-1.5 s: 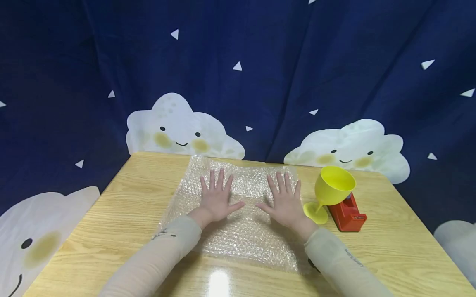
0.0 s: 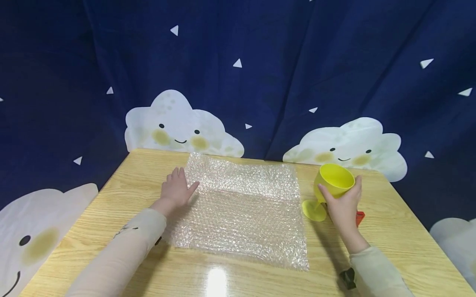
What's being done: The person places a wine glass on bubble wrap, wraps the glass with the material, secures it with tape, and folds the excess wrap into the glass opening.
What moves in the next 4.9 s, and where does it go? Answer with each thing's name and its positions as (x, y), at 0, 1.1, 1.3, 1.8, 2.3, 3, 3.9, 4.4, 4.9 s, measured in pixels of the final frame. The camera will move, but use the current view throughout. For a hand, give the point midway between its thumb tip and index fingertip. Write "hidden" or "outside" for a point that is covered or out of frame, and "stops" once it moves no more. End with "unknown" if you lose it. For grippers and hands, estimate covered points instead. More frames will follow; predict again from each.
yellow plastic wine glass: (329, 188) (330, 187) (332, 183) (278, 189) (219, 192) (198, 200) (200, 200) (205, 201) (208, 200)
left hand: (191, 175) (176, 190) (176, 190) (177, 191) (177, 191) (180, 192) (185, 187) (195, 184) (201, 183)
right hand: (343, 179) (337, 179) (340, 174) (290, 170) (226, 172) (206, 181) (214, 177) (219, 181) (223, 184)

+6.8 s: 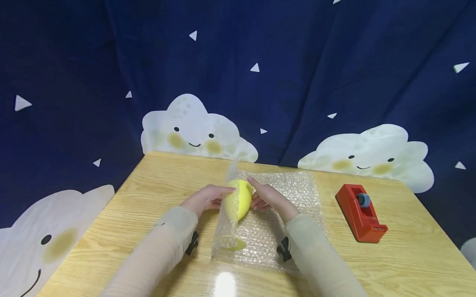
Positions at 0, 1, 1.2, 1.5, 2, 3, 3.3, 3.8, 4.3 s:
yellow plastic wine glass: (237, 208) (240, 209) (241, 209) (244, 210) (243, 210) (247, 211) (247, 210) (251, 211) (252, 211)
right hand: (252, 189) (254, 195) (254, 197) (256, 198) (258, 198) (258, 191) (258, 194) (263, 196) (268, 199)

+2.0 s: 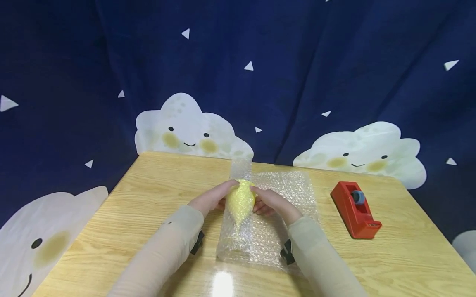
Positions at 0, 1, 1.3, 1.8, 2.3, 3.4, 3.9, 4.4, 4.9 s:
yellow plastic wine glass: (239, 210) (243, 210) (243, 210) (247, 210) (248, 210) (252, 210) (254, 211) (255, 211) (258, 211)
right hand: (254, 197) (254, 190) (254, 193) (258, 195) (264, 198) stops

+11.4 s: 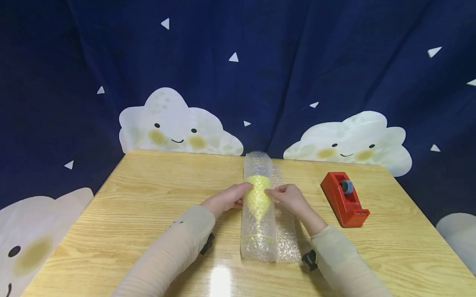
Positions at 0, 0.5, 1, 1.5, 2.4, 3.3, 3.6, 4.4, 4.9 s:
yellow plastic wine glass: (259, 205) (262, 205) (264, 205) (264, 205) (261, 203) (262, 203) (263, 203) (266, 203) (269, 203)
right hand: (270, 193) (276, 192) (275, 194) (276, 195) (276, 195) (277, 195) (280, 192) stops

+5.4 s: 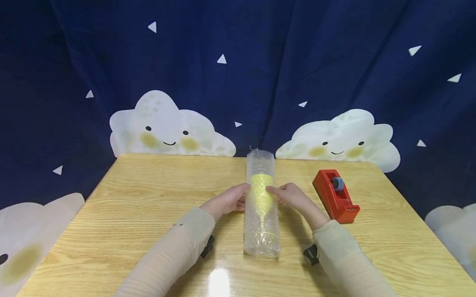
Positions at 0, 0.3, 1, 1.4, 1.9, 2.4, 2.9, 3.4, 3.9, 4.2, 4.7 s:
left hand: (251, 189) (254, 192) (257, 192) (256, 191) (257, 193) (259, 192) (260, 191) (255, 190) (255, 190) (254, 191) (260, 195)

